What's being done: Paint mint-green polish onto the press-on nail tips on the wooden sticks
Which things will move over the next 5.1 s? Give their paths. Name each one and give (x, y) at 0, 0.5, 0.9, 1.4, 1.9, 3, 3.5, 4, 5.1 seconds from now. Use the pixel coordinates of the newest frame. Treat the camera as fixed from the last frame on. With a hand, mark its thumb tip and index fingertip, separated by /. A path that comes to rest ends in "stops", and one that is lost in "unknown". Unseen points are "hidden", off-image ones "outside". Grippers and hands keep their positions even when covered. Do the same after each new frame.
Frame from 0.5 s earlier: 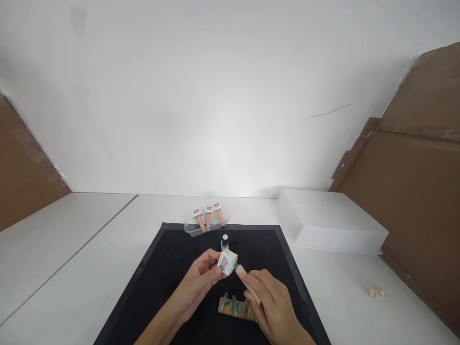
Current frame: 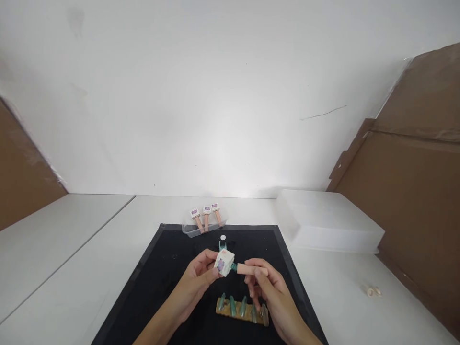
white square nail polish bottle: (224, 263) (218, 254) (220, 256) (221, 259) (221, 258) (226, 271) stops
pink-handled polish brush cap: (251, 270) (259, 264) (259, 267) (255, 274) (255, 272) (239, 290) (240, 287) (243, 285) (241, 296)
left hand: (221, 267)/(221, 263) (213, 256)/(215, 251) (215, 258)/(218, 252) (216, 260)/(219, 255) (215, 261)/(218, 257) (221, 280)/(222, 266) (217, 277)/(219, 264) (218, 279)/(220, 262) (218, 273)/(221, 257)
right hand: (256, 264)/(244, 265) (265, 257)/(253, 258) (262, 263)/(255, 267) (257, 274)/(251, 281) (256, 276)/(249, 281) (236, 293)/(238, 285) (238, 288)/(234, 286) (243, 287)/(239, 285) (244, 295)/(242, 292)

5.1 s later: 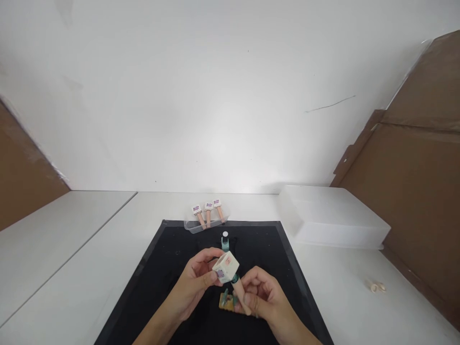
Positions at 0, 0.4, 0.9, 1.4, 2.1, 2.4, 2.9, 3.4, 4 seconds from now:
white square nail polish bottle: (226, 267) (228, 262) (228, 267) (210, 245) (225, 264) (225, 271) (223, 269) (226, 272) (225, 276)
pink-handled polish brush cap: (241, 295) (244, 282) (245, 292) (249, 281) (250, 281) (251, 280) (251, 282) (253, 281) (255, 278)
left hand: (218, 272)/(222, 255) (222, 269)/(223, 255) (219, 268)/(222, 250) (202, 244)/(205, 234) (225, 268)/(222, 254) (224, 279)/(229, 261) (222, 276)/(230, 261) (223, 280)/(233, 264) (210, 287)/(226, 261)
right hand: (245, 295)/(243, 291) (241, 282)/(240, 279) (245, 286)/(237, 287) (251, 273)/(243, 275) (252, 279)/(250, 277) (252, 278)/(251, 275) (252, 286)/(253, 279) (253, 284)/(254, 279) (254, 282)/(255, 275)

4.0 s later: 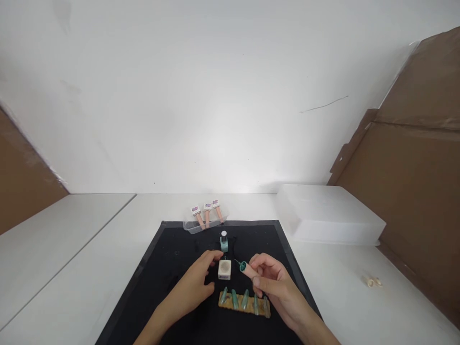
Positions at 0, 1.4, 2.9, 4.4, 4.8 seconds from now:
pink-handled polish brush cap: (252, 274) (270, 247) (246, 262) (266, 256) (263, 262)
wooden stand with mint-green nail tips: (244, 304) (239, 267) (211, 277) (212, 274) (216, 279)
left hand: (209, 285)/(224, 260) (218, 275)/(221, 264) (233, 278)/(236, 270) (234, 275)/(237, 269) (237, 285)/(239, 277)
right hand: (252, 277)/(253, 271) (270, 245)/(266, 236) (246, 261)/(242, 256) (262, 256)/(262, 255) (259, 260)/(260, 266)

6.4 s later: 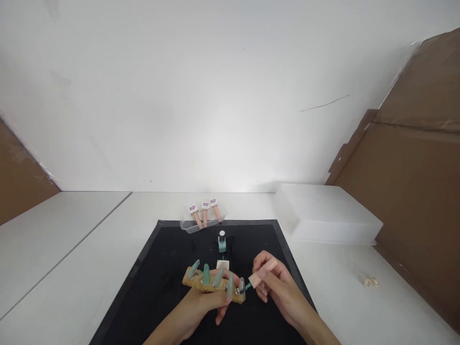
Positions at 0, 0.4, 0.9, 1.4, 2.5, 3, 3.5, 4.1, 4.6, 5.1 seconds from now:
pink-handled polish brush cap: (262, 273) (261, 271) (262, 279) (264, 270) (261, 271) (258, 280) (262, 284) (260, 287) (261, 276) (258, 284)
left hand: (236, 293)/(239, 286) (235, 297)/(239, 288) (236, 302)/(240, 292) (239, 304)/(241, 293) (242, 296)/(233, 292) (243, 298)/(238, 296) (246, 297)/(238, 298) (244, 299)/(239, 299) (245, 303)/(239, 302) (247, 304)/(240, 301)
right hand: (258, 265)/(257, 272) (257, 264)/(257, 270) (259, 275)/(258, 281) (259, 264)/(259, 273) (259, 266)/(257, 274) (253, 274)/(253, 281) (256, 277)/(257, 285) (253, 281)/(261, 301) (254, 271)/(260, 290) (250, 279)/(255, 301)

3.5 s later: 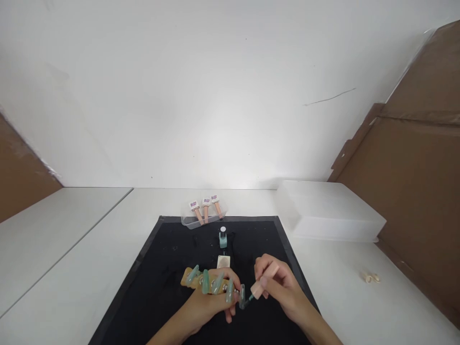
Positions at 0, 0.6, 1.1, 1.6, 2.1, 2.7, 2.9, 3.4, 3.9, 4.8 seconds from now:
wooden stand with mint-green nail tips: (212, 285) (212, 285) (214, 289) (214, 289) (217, 291) (218, 296) (219, 300) (221, 301) (219, 299) (218, 299)
left hand: (247, 293)/(239, 293) (245, 295)/(240, 295) (246, 299)/(240, 297) (248, 299)/(241, 297) (248, 305)/(241, 298) (246, 305)/(240, 300) (243, 304)/(242, 302) (239, 307)/(240, 304) (241, 305)/(240, 303) (239, 298)/(240, 300)
right hand: (258, 273)/(258, 282) (255, 278)/(262, 298) (256, 268)/(261, 287) (252, 276)/(257, 297) (250, 285)/(257, 300) (251, 288)/(258, 302) (255, 279)/(263, 296) (253, 278)/(259, 292) (254, 281)/(261, 300) (252, 279)/(258, 297)

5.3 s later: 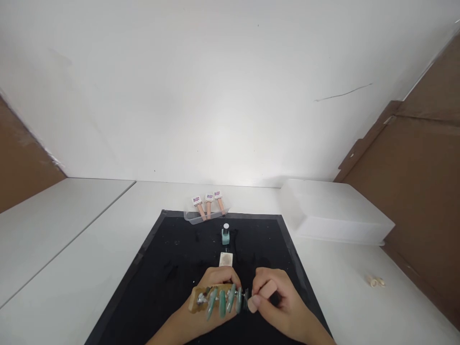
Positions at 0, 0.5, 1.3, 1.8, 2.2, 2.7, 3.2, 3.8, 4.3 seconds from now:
pink-handled polish brush cap: (262, 296) (266, 285) (267, 287) (267, 280) (263, 289) (263, 283) (263, 286) (265, 273) (266, 284)
wooden stand with mint-green nail tips: (218, 299) (219, 305) (211, 290) (209, 284) (209, 282) (210, 281) (210, 282) (212, 285) (213, 288)
left hand: (239, 296)/(238, 300) (239, 302)/(239, 304) (242, 305)/(237, 298) (239, 302)/(237, 299) (241, 302)/(237, 297) (240, 299)/(236, 295) (240, 298)/(236, 296) (241, 304)/(237, 299) (245, 311)/(240, 304)
right hand: (255, 292)/(263, 309) (258, 283)/(262, 299) (261, 282)/(266, 300) (265, 278)/(264, 291) (261, 287)/(262, 302) (260, 279)/(261, 298) (258, 281)/(260, 299) (261, 272)/(261, 290) (260, 280)/(261, 299)

